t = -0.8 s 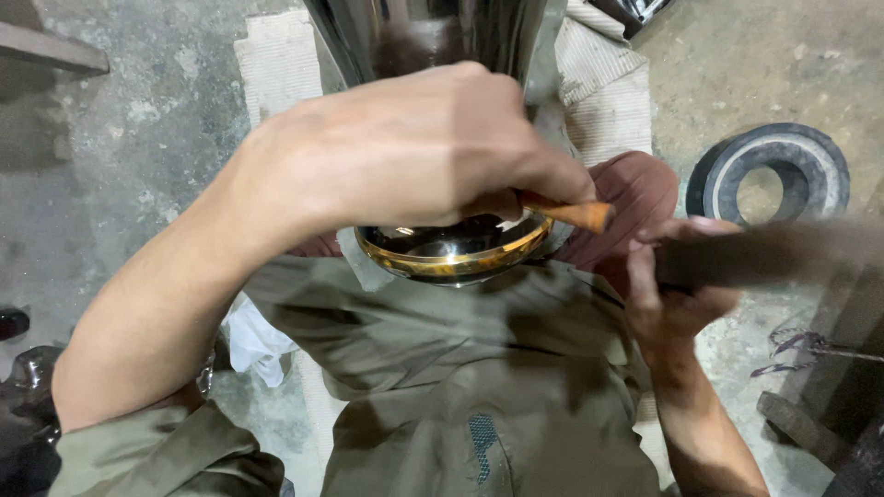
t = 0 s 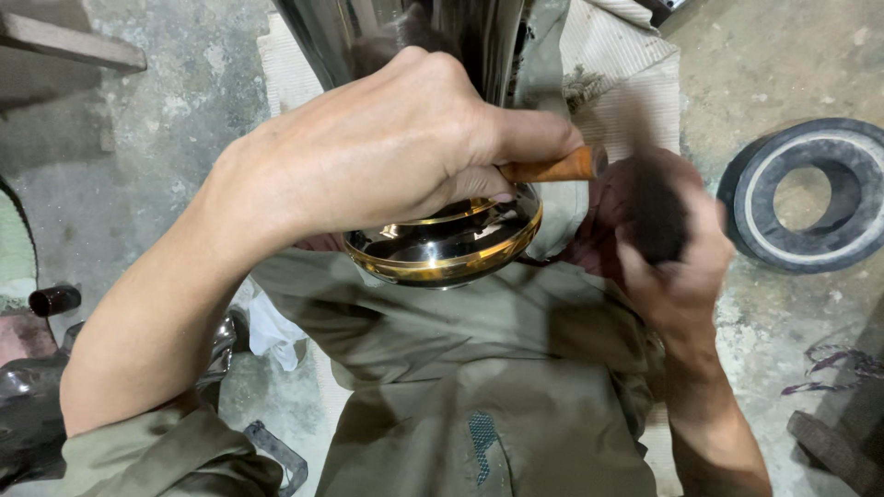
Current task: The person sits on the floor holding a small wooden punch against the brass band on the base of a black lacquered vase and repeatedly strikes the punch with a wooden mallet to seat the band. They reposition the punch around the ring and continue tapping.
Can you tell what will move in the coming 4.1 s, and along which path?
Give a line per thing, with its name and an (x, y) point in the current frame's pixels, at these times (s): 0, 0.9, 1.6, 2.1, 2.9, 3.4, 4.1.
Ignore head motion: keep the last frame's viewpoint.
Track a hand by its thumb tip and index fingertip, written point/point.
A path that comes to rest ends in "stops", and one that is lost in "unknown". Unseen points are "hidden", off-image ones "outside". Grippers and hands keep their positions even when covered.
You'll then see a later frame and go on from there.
small orange wooden punch: (548, 167) (545, 159) (424, 151) (446, 164) (476, 181) (519, 214) (537, 221)
wooden mallet with dark handle: (649, 186) (732, 156) (632, 99) (520, 113) (670, 129) (748, 207) (643, 236)
left hand: (510, 188)/(576, 141) (485, 154)/(543, 128) (464, 163)/(432, 134) (449, 181)/(411, 200) (477, 207)/(475, 169) (491, 237)/(497, 210) (502, 229)/(531, 204)
right hand: (629, 228)/(660, 181) (746, 208)/(768, 151) (715, 157)/(713, 88) (724, 158)/(738, 90) (673, 181)/(689, 130) (650, 254)/(679, 219) (643, 262)/(658, 236)

